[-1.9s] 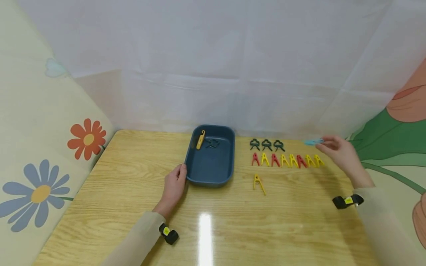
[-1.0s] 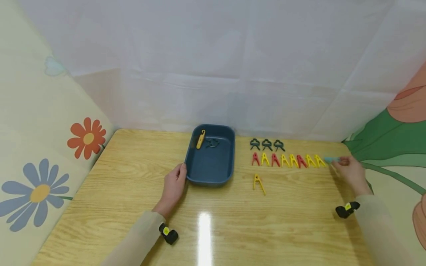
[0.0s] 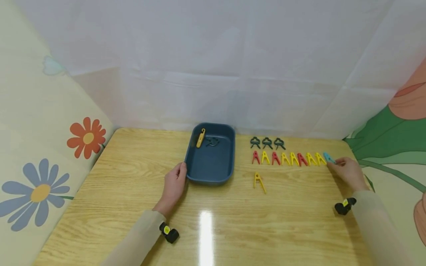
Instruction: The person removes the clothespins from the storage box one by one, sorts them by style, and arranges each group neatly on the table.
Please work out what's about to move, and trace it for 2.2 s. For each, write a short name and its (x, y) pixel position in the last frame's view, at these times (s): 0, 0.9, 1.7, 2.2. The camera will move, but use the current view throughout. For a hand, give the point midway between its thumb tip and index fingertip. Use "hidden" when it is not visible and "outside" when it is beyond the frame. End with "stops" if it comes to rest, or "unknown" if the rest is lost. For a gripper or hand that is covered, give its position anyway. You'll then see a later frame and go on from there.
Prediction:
right hand: (317, 162) (316, 149) (272, 132) (235, 123)

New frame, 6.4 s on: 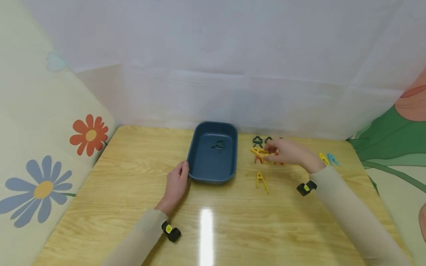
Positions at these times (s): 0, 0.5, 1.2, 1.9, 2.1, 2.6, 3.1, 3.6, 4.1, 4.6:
long orange-yellow clothespin: (260, 153) (275, 170) (276, 177) (273, 177) (274, 176) (274, 178) (276, 178) (274, 179) stops
right hand: (249, 155) (264, 174) (264, 182) (264, 181) (265, 181) (267, 179) (266, 180) (263, 180) stops

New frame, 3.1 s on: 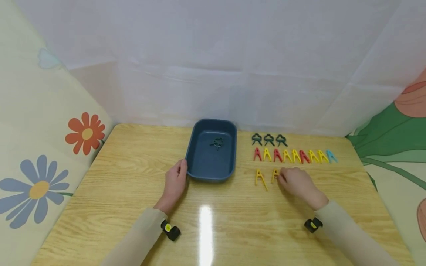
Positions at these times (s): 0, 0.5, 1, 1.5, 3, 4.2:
right hand: (266, 178) (262, 178) (262, 178) (260, 177) (201, 139) (198, 137)

